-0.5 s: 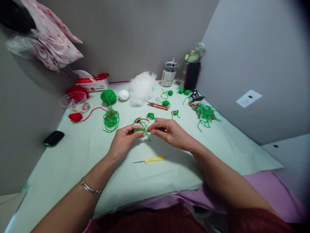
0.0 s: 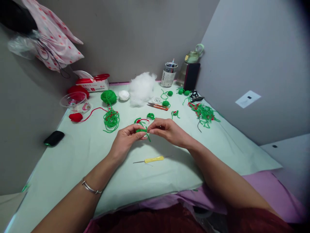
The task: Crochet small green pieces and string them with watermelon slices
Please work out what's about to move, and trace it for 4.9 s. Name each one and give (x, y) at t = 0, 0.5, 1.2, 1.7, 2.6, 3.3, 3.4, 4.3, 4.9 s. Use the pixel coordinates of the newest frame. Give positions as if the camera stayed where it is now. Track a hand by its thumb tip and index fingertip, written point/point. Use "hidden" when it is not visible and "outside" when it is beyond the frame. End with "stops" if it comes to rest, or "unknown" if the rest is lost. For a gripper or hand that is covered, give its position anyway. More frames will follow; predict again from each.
crocheted watermelon slice: (141, 131) (146, 135) (147, 137) (148, 139) (148, 144) (138, 127) (137, 127) (140, 128) (137, 127)
orange thread snips: (158, 106) (158, 106) (158, 106) (158, 106) (158, 106) (158, 106) (158, 106) (157, 109) (150, 126)
needle threaded with green yarn: (148, 132) (147, 130) (147, 134) (145, 136) (183, 103) (155, 133) (158, 130) (155, 131) (155, 131)
left hand: (147, 132)/(144, 129) (151, 137)/(151, 137) (154, 143)/(153, 143) (152, 142)/(151, 144) (152, 149)/(150, 150) (142, 128)/(142, 127) (140, 127)/(140, 127) (144, 131)/(143, 128) (142, 129)/(138, 128)
right hand: (149, 131)/(149, 133) (148, 130)/(146, 132) (145, 130)/(148, 131) (146, 138)/(148, 139) (193, 90)/(192, 98) (158, 131)/(160, 136) (162, 128)/(164, 131) (162, 107)/(158, 111) (148, 123)/(152, 130)

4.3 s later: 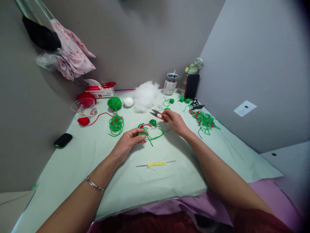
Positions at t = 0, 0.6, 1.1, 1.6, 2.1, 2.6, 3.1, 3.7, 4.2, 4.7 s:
crocheted watermelon slice: (143, 133) (140, 132) (141, 133) (138, 132) (134, 135) (138, 150) stops
crocheted watermelon slice: (141, 126) (141, 126) (141, 126) (141, 126) (141, 126) (141, 126) (141, 126) (140, 126) (133, 119) (138, 124)
orange thread snips: (160, 116) (153, 131) (152, 131) (168, 121) (171, 121) stops
needle threaded with green yarn: (160, 133) (160, 133) (160, 133) (160, 133) (160, 133) (160, 133) (160, 133) (160, 133) (156, 127) (141, 112)
left hand: (148, 135)/(146, 133) (146, 134)/(142, 133) (147, 134)/(142, 133) (141, 128)/(140, 130) (135, 125)/(137, 127) unknown
right hand: (164, 114)/(160, 117) (152, 129)/(155, 135) (150, 129)/(156, 136) (168, 117)/(168, 119) (157, 168)/(157, 164) (158, 139)/(161, 144) (175, 115)/(173, 118) (177, 114)/(174, 115) (164, 127)/(162, 130) (162, 118)/(164, 120)

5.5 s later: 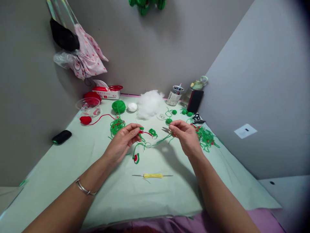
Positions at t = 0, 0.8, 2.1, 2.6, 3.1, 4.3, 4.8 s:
crocheted watermelon slice: (140, 131) (142, 136) (145, 142) (148, 143) (147, 142) (148, 143) (145, 141)
needle threaded with green yarn: (169, 136) (169, 152) (159, 151) (157, 152) (164, 149) (160, 149) (156, 154)
left hand: (140, 128)/(141, 127) (146, 137)/(144, 134) (150, 137)/(149, 137) (152, 138)/(150, 141) (151, 142)/(149, 141) (152, 145)/(151, 142) (152, 143)/(148, 142)
right hand: (169, 126)/(170, 127) (167, 132)/(167, 134) (153, 141)/(156, 140) (150, 143)/(153, 145) (158, 139)/(155, 138) (157, 140)/(153, 139) (156, 144)/(150, 147)

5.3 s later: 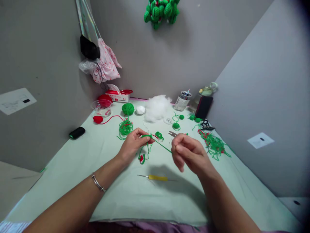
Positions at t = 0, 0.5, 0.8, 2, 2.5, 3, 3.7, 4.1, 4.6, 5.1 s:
crocheted watermelon slice: (147, 137) (145, 136) (146, 136) (155, 144) (156, 146) (156, 145) (150, 142) (150, 139) (148, 137) (152, 138)
needle threaded with green yarn: (169, 150) (195, 174) (202, 190) (166, 141) (164, 145) (162, 144) (154, 149) (167, 156) (183, 184) (159, 140)
left hand: (152, 137)/(147, 136) (150, 135)/(145, 135) (151, 136)/(146, 135) (159, 146)/(158, 144) (159, 148)/(158, 146) (160, 146)/(157, 145) (157, 143)/(152, 142) (156, 141)/(150, 139) (154, 138)/(148, 138) (155, 140)/(151, 139)
right hand: (174, 146)/(174, 151) (230, 186)/(231, 192) (219, 173)/(215, 178) (170, 139)/(165, 140) (167, 142)/(163, 145) (163, 143)/(160, 144) (160, 154)/(151, 154) (170, 156)/(171, 159) (200, 200)/(194, 201) (163, 140)/(159, 140)

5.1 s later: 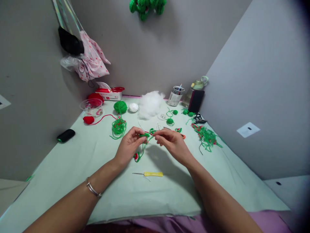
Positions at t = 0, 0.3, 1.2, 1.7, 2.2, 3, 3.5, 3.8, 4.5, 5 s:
crocheted watermelon slice: (144, 135) (147, 139) (145, 138) (150, 139) (146, 137) (148, 139) stops
needle threaded with green yarn: (152, 137) (150, 139) (149, 142) (149, 145) (151, 143) (151, 144) (158, 137) (157, 138) (155, 140) (155, 140)
left hand: (148, 137)/(143, 136) (151, 141)/(147, 140) (150, 141)/(146, 137) (149, 140)/(150, 141) (147, 139)/(144, 140) (151, 142)/(150, 137) (150, 140)/(152, 139) (149, 139)/(151, 139) (150, 140)/(152, 142) (150, 140)/(152, 142)
right hand: (155, 136)/(152, 137) (153, 139)/(149, 137) (152, 142)/(146, 140) (150, 141)/(152, 140) (151, 142)/(152, 145) (152, 141)/(151, 143) (161, 134)/(158, 131) (160, 135)/(156, 137) (159, 137)/(155, 140) (160, 137)/(156, 140)

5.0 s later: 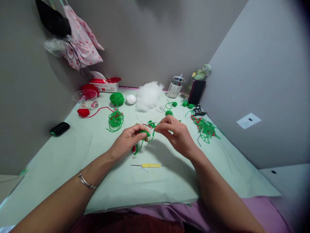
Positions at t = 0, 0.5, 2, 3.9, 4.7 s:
needle threaded with green yarn: (154, 133) (152, 135) (145, 137) (158, 129) (165, 132)
left hand: (147, 133)/(150, 134) (149, 134)/(150, 137) (149, 136)/(145, 137) unknown
right hand: (158, 129)/(154, 132) (156, 131)/(153, 135) (149, 135)/(146, 139) (167, 115)/(169, 120) (165, 127)/(165, 129)

